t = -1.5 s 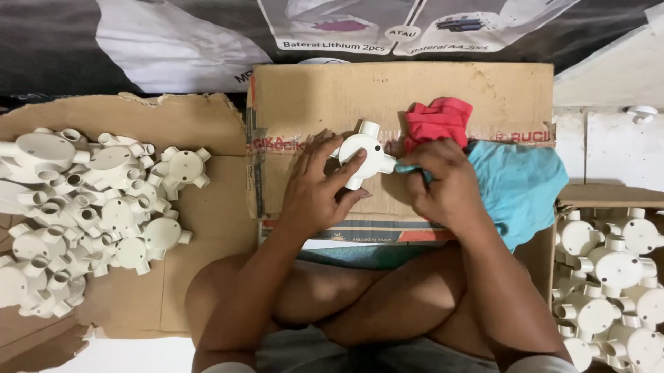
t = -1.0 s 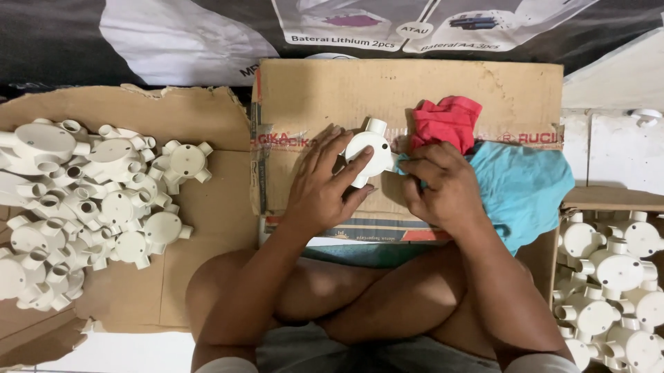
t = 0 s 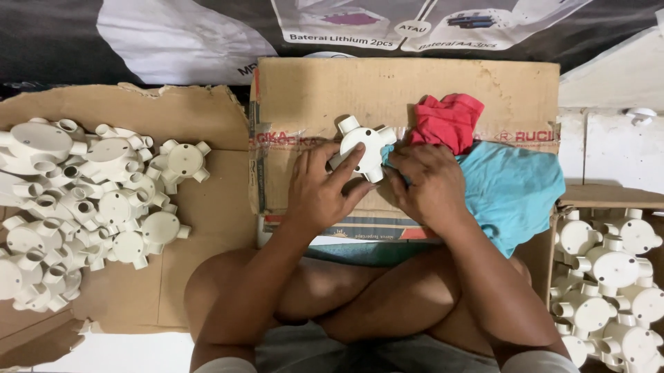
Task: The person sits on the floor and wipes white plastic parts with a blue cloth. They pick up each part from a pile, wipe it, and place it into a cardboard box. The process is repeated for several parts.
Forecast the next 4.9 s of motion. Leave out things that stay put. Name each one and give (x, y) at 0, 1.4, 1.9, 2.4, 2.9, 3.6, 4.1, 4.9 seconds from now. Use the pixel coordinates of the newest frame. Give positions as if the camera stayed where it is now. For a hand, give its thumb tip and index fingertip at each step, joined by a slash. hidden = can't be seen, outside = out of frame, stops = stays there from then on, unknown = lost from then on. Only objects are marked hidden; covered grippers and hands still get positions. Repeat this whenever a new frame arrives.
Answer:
left hand: (371, 181)/(364, 144) (367, 191)/(360, 154) (366, 186)/(362, 154) (365, 185)/(362, 153) (362, 184)/(360, 151) (368, 183)/(359, 149) (371, 182)/(357, 146) (365, 188)/(362, 163)
right hand: (388, 168)/(387, 159) (384, 175)/(386, 180) (394, 173)/(386, 165) (391, 169)/(384, 161) (405, 156)/(398, 152) (395, 170)/(387, 160) (387, 178)/(378, 172) (387, 172)/(383, 172)

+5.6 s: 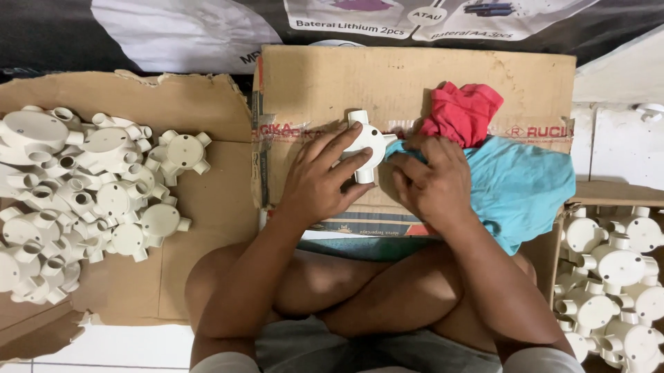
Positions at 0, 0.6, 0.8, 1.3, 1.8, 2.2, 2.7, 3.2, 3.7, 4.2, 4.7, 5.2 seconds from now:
left hand: (374, 181)/(371, 153) (374, 178)/(370, 150) (375, 177)/(372, 149) (372, 176)/(370, 150) (368, 175)/(364, 142) (372, 181)/(366, 135) (371, 175)/(357, 129) stops
right hand: (397, 160)/(392, 160) (391, 161)/(388, 160) (408, 152)/(405, 151) (410, 146)/(406, 144) (403, 151)/(396, 138) (397, 165)/(393, 140) (397, 154)/(406, 137) (402, 163)/(398, 160) (399, 154)/(395, 147) (397, 158)/(394, 155) (395, 161)/(392, 147) (397, 167)/(394, 159)

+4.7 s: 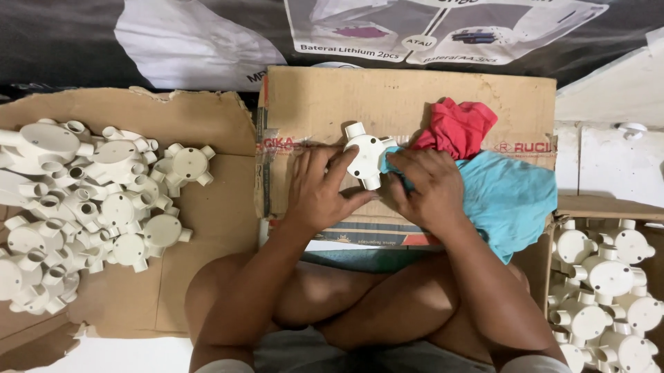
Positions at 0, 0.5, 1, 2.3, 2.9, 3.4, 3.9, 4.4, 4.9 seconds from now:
left hand: (378, 188)/(356, 145) (378, 185)/(358, 146) (375, 182)/(358, 144) (374, 189)/(366, 159) (373, 188)/(366, 157) (366, 191)/(367, 160) (374, 185)/(364, 156) stops
right hand: (392, 174)/(389, 160) (393, 179)/(391, 172) (404, 171)/(395, 168) (390, 174)/(378, 176) (389, 174)/(379, 179) (390, 169)/(384, 159) (391, 179)/(384, 171) (388, 166)/(386, 158) (392, 171)/(387, 164)

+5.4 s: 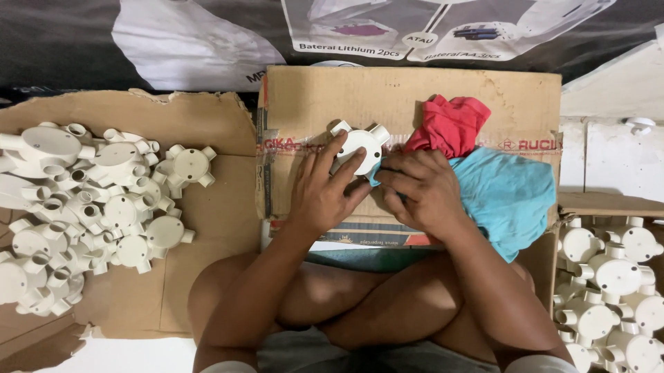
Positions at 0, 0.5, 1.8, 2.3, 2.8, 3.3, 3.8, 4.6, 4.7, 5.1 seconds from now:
white plastic junction box: (358, 152) (358, 155) (362, 162) (422, 183) outside outside outside outside outside outside
light blue cloth: (503, 195) (502, 194) (480, 194) stops
left hand: (371, 181)/(362, 154) (361, 189)/(367, 160) (371, 197)/(366, 156) (406, 219)/(365, 163) (629, 331)/(654, 277) outside outside outside outside outside
right hand: (384, 185)/(375, 179) (389, 178)/(380, 170) (392, 175)/(388, 150) (438, 192)/(436, 176) outside outside outside outside outside outside

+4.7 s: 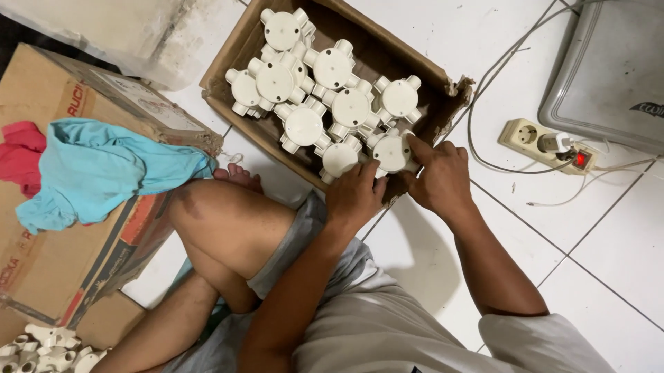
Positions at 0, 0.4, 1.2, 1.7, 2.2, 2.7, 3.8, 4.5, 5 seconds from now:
white plastic junction box: (97, 366) (97, 366) (97, 366) (97, 366) (97, 366) (97, 366) (97, 366) (98, 371) outside
left hand: (382, 177)/(375, 162) (377, 171)/(372, 165) (371, 163)/(373, 169) (384, 163)/(384, 166) (371, 167)/(370, 148) (188, 216)/(154, 193) outside outside outside
right hand: (405, 178)/(409, 140) (406, 165)/(405, 135) (398, 157)/(392, 130) (406, 158)/(400, 135) (387, 162)/(379, 148) (246, 181)/(234, 172) outside outside outside

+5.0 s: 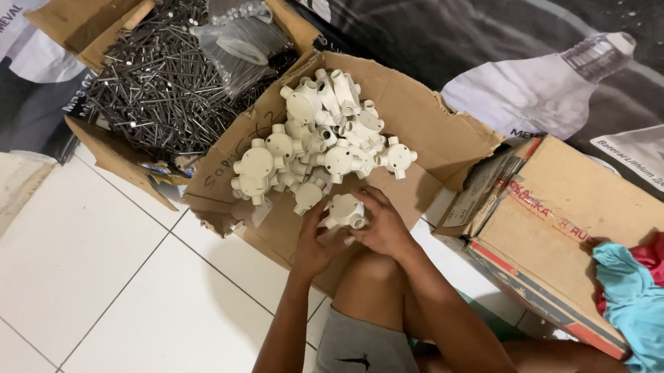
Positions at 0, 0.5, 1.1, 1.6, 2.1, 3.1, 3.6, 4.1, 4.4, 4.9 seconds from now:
white plastic junction box: (344, 211) (437, 241) (595, 303) (590, 296) (588, 295) (585, 295) (584, 295) (580, 290) (587, 297) (575, 287)
light blue cloth: (635, 306) (635, 306) (635, 306) outside outside outside outside outside outside outside
red cloth: (648, 254) (648, 254) (648, 254) outside outside outside stops
left hand: (353, 236)/(325, 198) (460, 289)/(433, 218) (623, 349)/(635, 289) (606, 324)/(626, 282) (604, 325)/(619, 282) (590, 335)/(618, 289) (601, 334)/(628, 289) (595, 330)/(614, 282) (600, 335)/(625, 287) (582, 312)/(610, 278)
right hand: (352, 233)/(353, 191) (437, 273)/(466, 231) (605, 345)/(657, 317) (663, 342)/outside (639, 328)/(636, 317) (615, 326)/(612, 320) (602, 298)/(602, 294) (597, 296)/(598, 292) (603, 286)/(606, 282) (603, 306)/(602, 295)

